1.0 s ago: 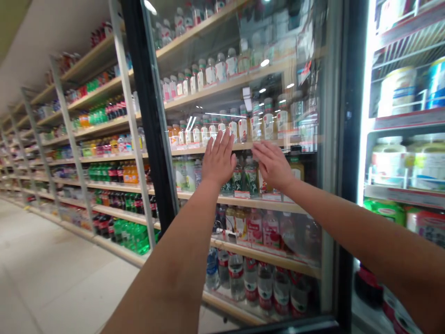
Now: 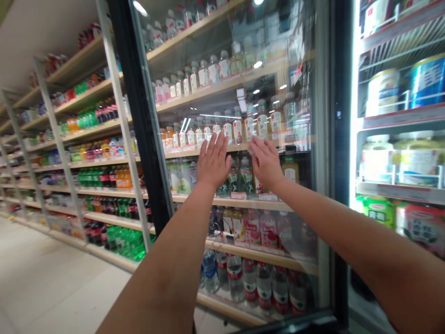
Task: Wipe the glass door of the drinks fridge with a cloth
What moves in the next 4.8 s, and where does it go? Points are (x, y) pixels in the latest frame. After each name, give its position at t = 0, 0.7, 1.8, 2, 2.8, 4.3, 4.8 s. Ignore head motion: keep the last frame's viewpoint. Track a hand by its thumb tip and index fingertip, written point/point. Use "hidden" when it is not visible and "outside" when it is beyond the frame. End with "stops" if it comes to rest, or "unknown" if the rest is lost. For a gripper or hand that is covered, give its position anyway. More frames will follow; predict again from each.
crumpled beige cloth: (256, 146) hidden (260, 195) (230, 156) (254, 165) (237, 141) (258, 124)
left hand: (228, 157)/(227, 137) (239, 188)/(241, 169) (258, 198)/(272, 195) (231, 162)/(236, 152) (251, 167)/(260, 164) (236, 155)/(247, 143) (256, 134)/(262, 118)
right hand: (253, 157)/(246, 144) (241, 187)/(233, 176) (267, 152)/(267, 135) (267, 155)/(267, 137) stops

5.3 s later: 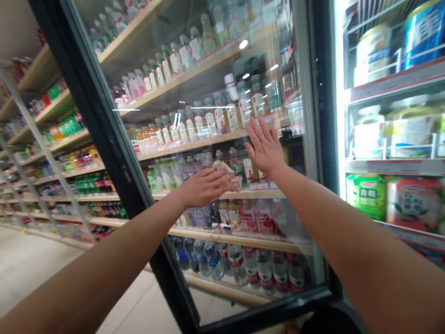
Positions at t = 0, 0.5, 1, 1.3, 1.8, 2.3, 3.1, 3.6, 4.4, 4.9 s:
crumpled beige cloth: (227, 175) (232, 119) (229, 166) (225, 98) (228, 144) (246, 103) (239, 97) (237, 150) (229, 126) (257, 103)
left hand: (221, 181)/(235, 176) (230, 137)/(244, 120) (225, 183)/(239, 175) (242, 114)/(242, 97) (234, 166)/(239, 141) (255, 121)/(260, 100) (248, 112)/(253, 94) (239, 174)/(245, 148) (241, 160)/(245, 131) (267, 118)/(268, 102)

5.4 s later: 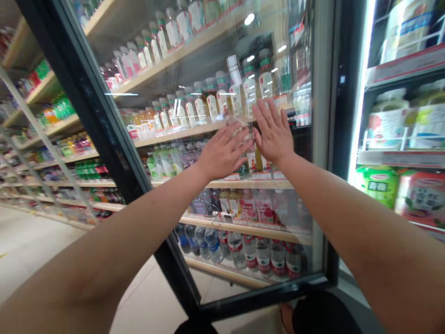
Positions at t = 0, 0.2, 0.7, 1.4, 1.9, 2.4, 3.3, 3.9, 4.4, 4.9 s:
crumpled beige cloth: (238, 133) (208, 82) (232, 69) (264, 82) (231, 139) (229, 113) (213, 49) (238, 62) (231, 79) (209, 92)
left hand: (244, 148)/(248, 134) (229, 105)/(233, 86) (251, 93)/(258, 73) (274, 100)/(276, 89) (241, 156)/(250, 136) (221, 129)/(219, 94) (210, 143)/(206, 113) (212, 149)/(206, 109) (215, 142)/(204, 112) (214, 142)/(205, 111)
right hand: (253, 129)/(252, 107) (253, 129)/(251, 107) (254, 130)/(252, 107) (253, 132)/(255, 111) (254, 131)/(252, 108) (220, 142)/(210, 124) (216, 68)/(201, 39) (233, 80)/(229, 49) (233, 86)/(224, 59) (218, 101)/(205, 88)

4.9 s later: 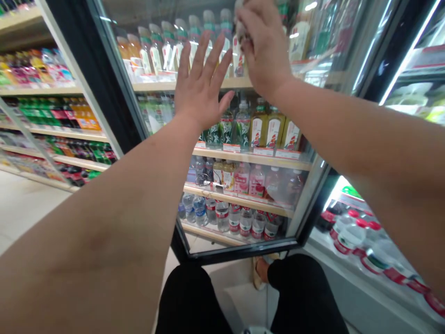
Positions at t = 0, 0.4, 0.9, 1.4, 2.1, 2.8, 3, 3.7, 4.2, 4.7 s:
crumpled beige cloth: (245, 20) (217, 0) (252, 61) outside outside (230, 65) outside (230, 63) outside (248, 7)
right hand: (253, 38)/(239, 13) (228, 15)/outside (255, 65)/(245, 54) (228, 15)/(210, 1) (270, 21)/outside (252, 77)/(231, 49) (268, 16)/outside (251, 70)/(231, 42) (217, 20)/outside (245, 47)/(230, 10)

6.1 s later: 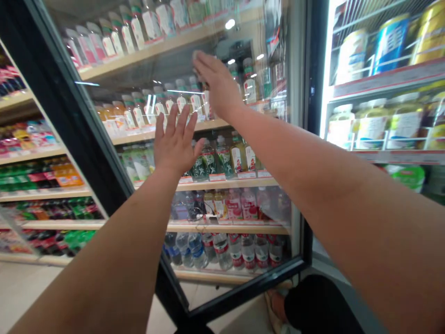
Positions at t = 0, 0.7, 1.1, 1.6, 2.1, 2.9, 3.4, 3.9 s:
crumpled beige cloth: (199, 65) (166, 83) (209, 122) (221, 154) (226, 153) (216, 162) (213, 140) (216, 126)
left hand: (205, 140)/(199, 111) (204, 140)/(198, 112) (204, 141)/(200, 112) (200, 166)/(189, 143) (200, 175)/(190, 152) stops
right hand: (209, 89)/(189, 68) (179, 97)/(162, 77) (220, 134)/(203, 122) (223, 154)/(205, 150) (234, 162)/(217, 156) (221, 161)/(204, 157) (221, 152)/(202, 145) (226, 141)/(207, 130)

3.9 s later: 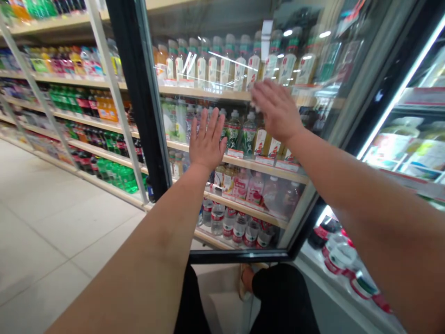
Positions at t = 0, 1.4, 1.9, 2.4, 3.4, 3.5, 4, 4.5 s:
crumpled beige cloth: (260, 94) (263, 105) (261, 110) (267, 103) (242, 94) (224, 69) (209, 86) (229, 137)
left hand: (225, 141)/(224, 114) (263, 143)/(268, 120) (257, 137)/(266, 128) (253, 130)/(269, 117) (233, 125)/(245, 110) (229, 116)/(238, 95) (214, 132)/(225, 112) (209, 148)/(225, 141)
right hand: (263, 114)/(249, 96) (266, 125)/(273, 94) (284, 123)/(296, 103) stops

